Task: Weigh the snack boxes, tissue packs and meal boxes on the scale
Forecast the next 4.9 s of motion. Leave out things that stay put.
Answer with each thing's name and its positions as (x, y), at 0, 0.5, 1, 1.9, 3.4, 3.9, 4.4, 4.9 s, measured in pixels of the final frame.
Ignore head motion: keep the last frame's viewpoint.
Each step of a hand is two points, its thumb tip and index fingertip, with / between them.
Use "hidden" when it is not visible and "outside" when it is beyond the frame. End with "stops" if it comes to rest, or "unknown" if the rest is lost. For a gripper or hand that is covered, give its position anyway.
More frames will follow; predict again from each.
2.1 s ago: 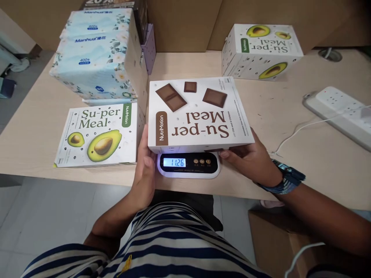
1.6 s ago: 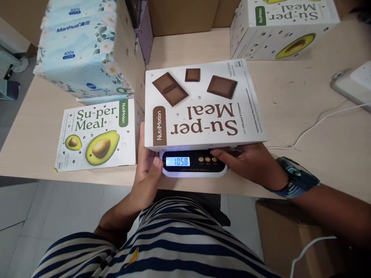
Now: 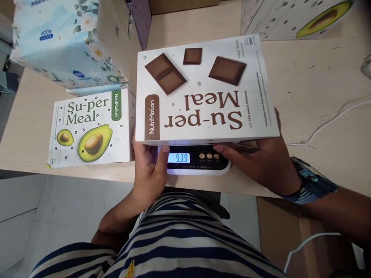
left hand: (172, 145)/(154, 118) (175, 146)/(154, 120) (175, 146)/(152, 117) (176, 147)/(159, 124) (178, 153)/(160, 123) (176, 153)/(161, 123) (171, 152)/(160, 125) (173, 153)/(158, 123)

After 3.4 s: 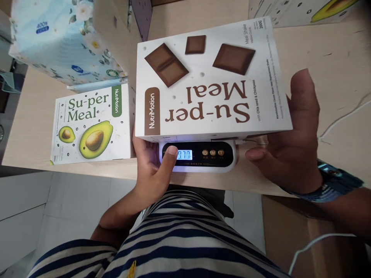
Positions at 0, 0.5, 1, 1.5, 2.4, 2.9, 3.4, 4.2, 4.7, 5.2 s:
white chocolate Su-per Meal box: (210, 81) (210, 82) (210, 82) (211, 81) (194, 99) (197, 205) (64, 130) (43, 113) stops
left hand: (179, 149)/(160, 118) (177, 150)/(161, 119) (172, 148)/(160, 121) (174, 150)/(158, 119) (169, 150)/(148, 118) (137, 234)/(17, 263) (62, 170)/(43, 153) unknown
right hand: (244, 167)/(305, 76) (240, 171)/(301, 84) (247, 169)/(305, 78) (244, 165)/(291, 82) (223, 177)/(274, 89) (199, 215)/(214, 230) (135, 186)/(82, 148) outside unknown

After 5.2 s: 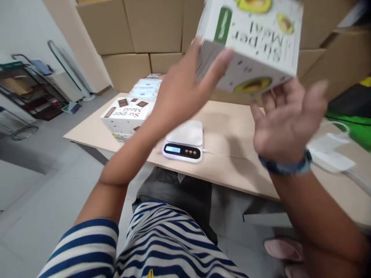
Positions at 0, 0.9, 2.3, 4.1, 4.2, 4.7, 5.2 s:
white avocado Su-per Meal box: (250, 42) (192, 124) (192, 120) (125, 62) (125, 101) stops
right hand: (313, 85)/(279, 62) (217, 140)/(211, 135) (219, 140)/(229, 120) unknown

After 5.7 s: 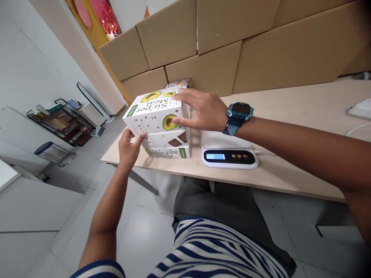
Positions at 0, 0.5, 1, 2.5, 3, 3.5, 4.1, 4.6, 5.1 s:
white avocado Su-per Meal box: (155, 111) (157, 112) (157, 112) (157, 112) (157, 112) (157, 112) (157, 112) (157, 112) outside
left hand: (146, 132)/(139, 130) (146, 133)/(139, 129) (147, 132)/(139, 130) (155, 151)/(151, 139) (155, 150)/(152, 139) (155, 149)/(154, 141) (154, 149)/(154, 141) (132, 135)/(137, 116) (243, 105)/(215, 72)
right hand: (173, 122)/(169, 97) (183, 135)/(169, 98) (181, 136)/(169, 101) (187, 151)/(186, 116) (187, 150)/(186, 117) (188, 150)/(187, 117) (188, 150)/(187, 117) (179, 130)/(196, 93) (346, 90)/outside

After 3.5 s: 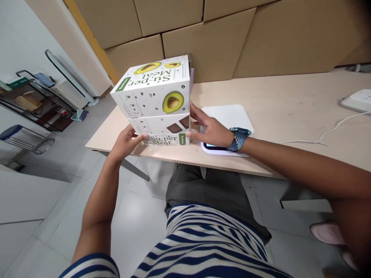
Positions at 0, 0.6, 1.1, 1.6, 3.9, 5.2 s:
white avocado Su-per Meal box: (154, 86) (154, 86) (154, 86) outside (245, 93) (325, 78)
left hand: (148, 135)/(146, 126) (147, 134)/(146, 126) (121, 115)/(126, 93) (265, 81)/(235, 34) (199, 120)/(200, 110) (301, 136)/(268, 96)
right hand: (186, 136)/(187, 99) (186, 136)/(186, 98) (180, 112)/(201, 68) outside (311, 105)/(293, 87) (358, 112)/outside

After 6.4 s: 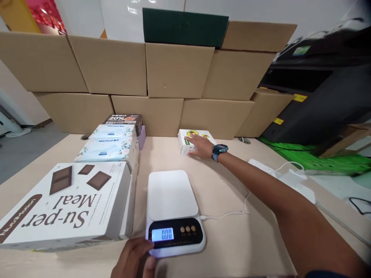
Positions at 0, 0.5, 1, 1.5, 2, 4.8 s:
white chocolate Su-per Meal box: (67, 205) (67, 205) (67, 205) (67, 205) (80, 218) (183, 198)
white avocado Su-per Meal box: (196, 142) (195, 139) (196, 139) (193, 155) (193, 155) hidden
right hand: (188, 153)/(184, 137) (188, 151)/(185, 135) (186, 146)/(186, 138) (155, 182)/(161, 157) (119, 215)/(118, 171) unknown

